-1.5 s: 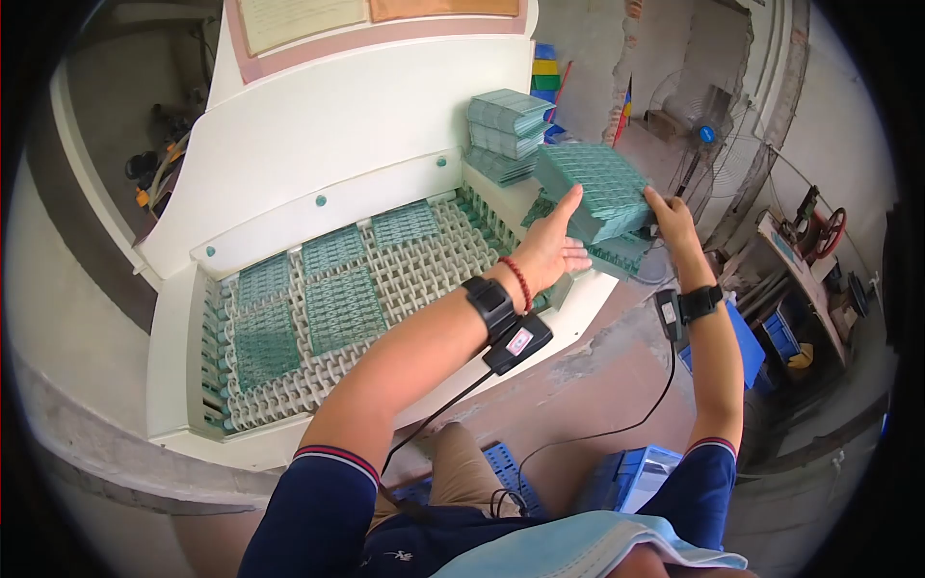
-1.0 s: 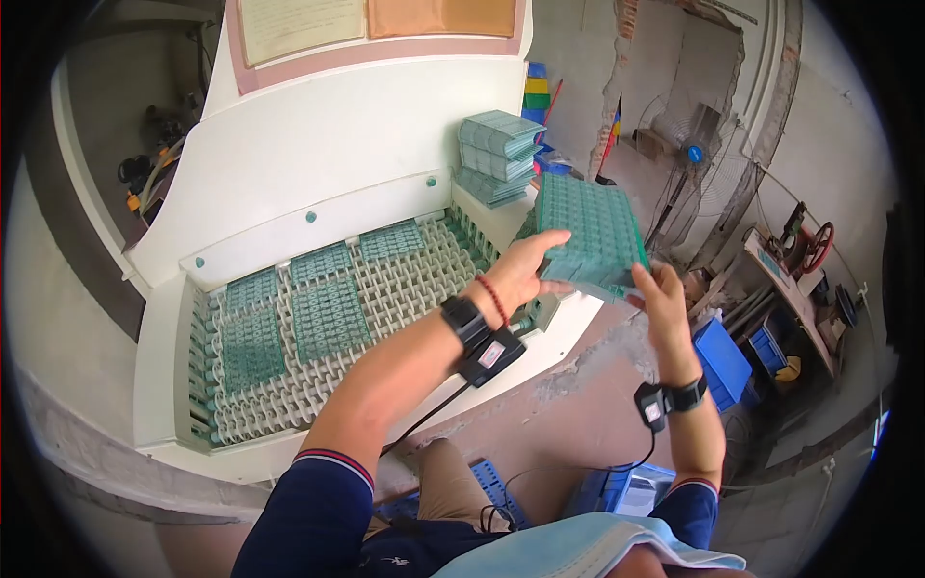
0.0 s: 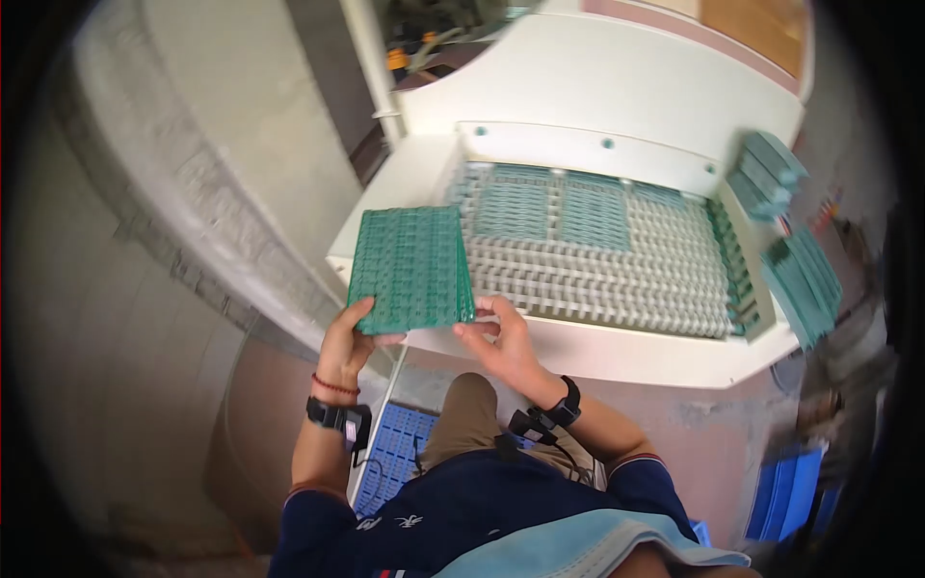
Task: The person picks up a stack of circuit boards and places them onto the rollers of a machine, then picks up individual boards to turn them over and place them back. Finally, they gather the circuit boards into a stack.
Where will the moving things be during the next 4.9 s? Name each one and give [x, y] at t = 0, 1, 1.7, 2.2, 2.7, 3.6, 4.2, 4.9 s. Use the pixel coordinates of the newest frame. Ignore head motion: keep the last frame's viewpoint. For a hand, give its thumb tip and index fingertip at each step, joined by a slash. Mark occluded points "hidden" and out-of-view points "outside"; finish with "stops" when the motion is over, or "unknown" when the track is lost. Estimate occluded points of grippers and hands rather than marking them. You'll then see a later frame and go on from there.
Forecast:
stack of green circuit boards: [412, 269] [370, 230] stops
green circuit board: hidden hidden [651, 204] [642, 204] [585, 185] stops
green circuit board: hidden hidden hidden hidden [502, 245] [476, 190] stops
green circuit board: hidden hidden hidden hidden hidden hidden [432, 212] [600, 229]
left hand: [368, 298]/[384, 287] [332, 261]/[317, 253] [340, 261]/[326, 248] [337, 263]/[324, 249] [329, 263]/[311, 252] [356, 268]/[332, 249] [363, 260]/[335, 239] [353, 259]/[336, 244]
right hand: [460, 329]/[471, 303] [405, 230]/[419, 241] [689, 222]/[689, 233] [687, 243]/[683, 252] [558, 269]/[561, 275] [412, 220]/[424, 232] [464, 205]/[468, 215] [688, 247]/[688, 253]

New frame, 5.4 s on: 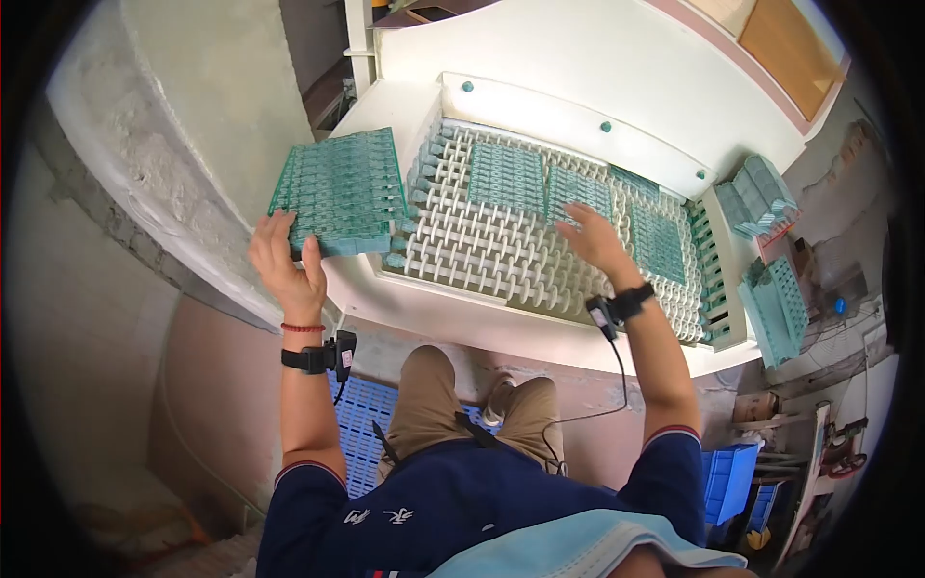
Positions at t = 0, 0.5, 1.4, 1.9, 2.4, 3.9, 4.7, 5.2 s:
green circuit board: hidden hidden [330, 208] [475, 240] [513, 224] [480, 193] stops
green circuit board: hidden hidden hidden hidden hidden [582, 230] [559, 231] [559, 231]
left hand: [313, 234]/[292, 214] [311, 236]/[285, 216] [319, 264]/[290, 246] [311, 220]/[285, 202] [320, 216]/[299, 200] [315, 218]/[299, 202] [299, 244]/[262, 232] [306, 245]/[269, 234]
right hand: [560, 225]/[568, 208] [477, 202]/[494, 204] [428, 201]/[430, 213] [527, 256]/[527, 264] [555, 257]/[548, 265] [588, 269]/[600, 254] [523, 257]/[530, 255] [420, 173]/[420, 184]

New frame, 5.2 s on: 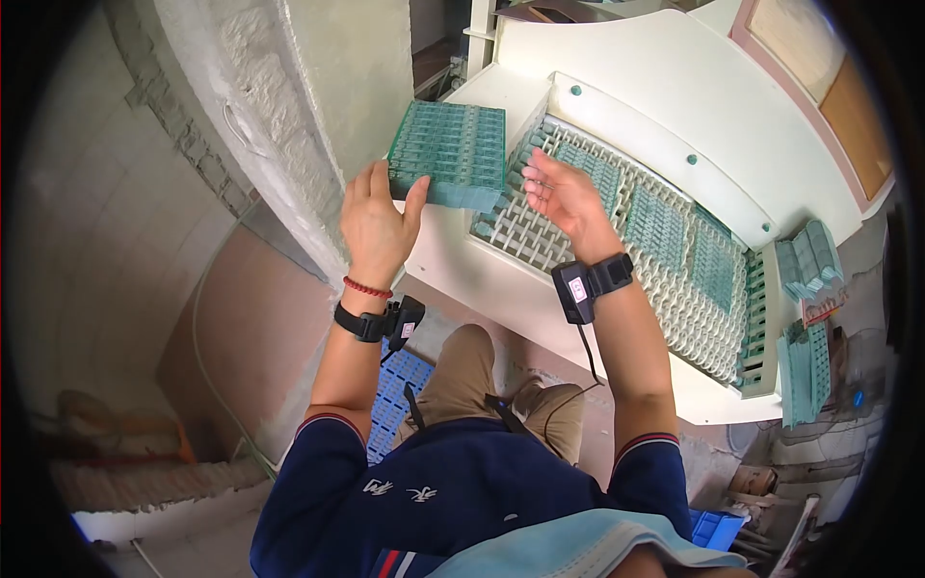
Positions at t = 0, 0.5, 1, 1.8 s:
green circuit board: hidden [460, 144] [470, 148] [576, 271]
left hand: [422, 182]/[385, 164] [432, 186]/[399, 166] [444, 188]/[412, 170] [528, 273]/[538, 281]
right hand: [537, 150]/[531, 161] [515, 160]/[523, 175] [525, 170]/[526, 178] [613, 312]/[608, 318]

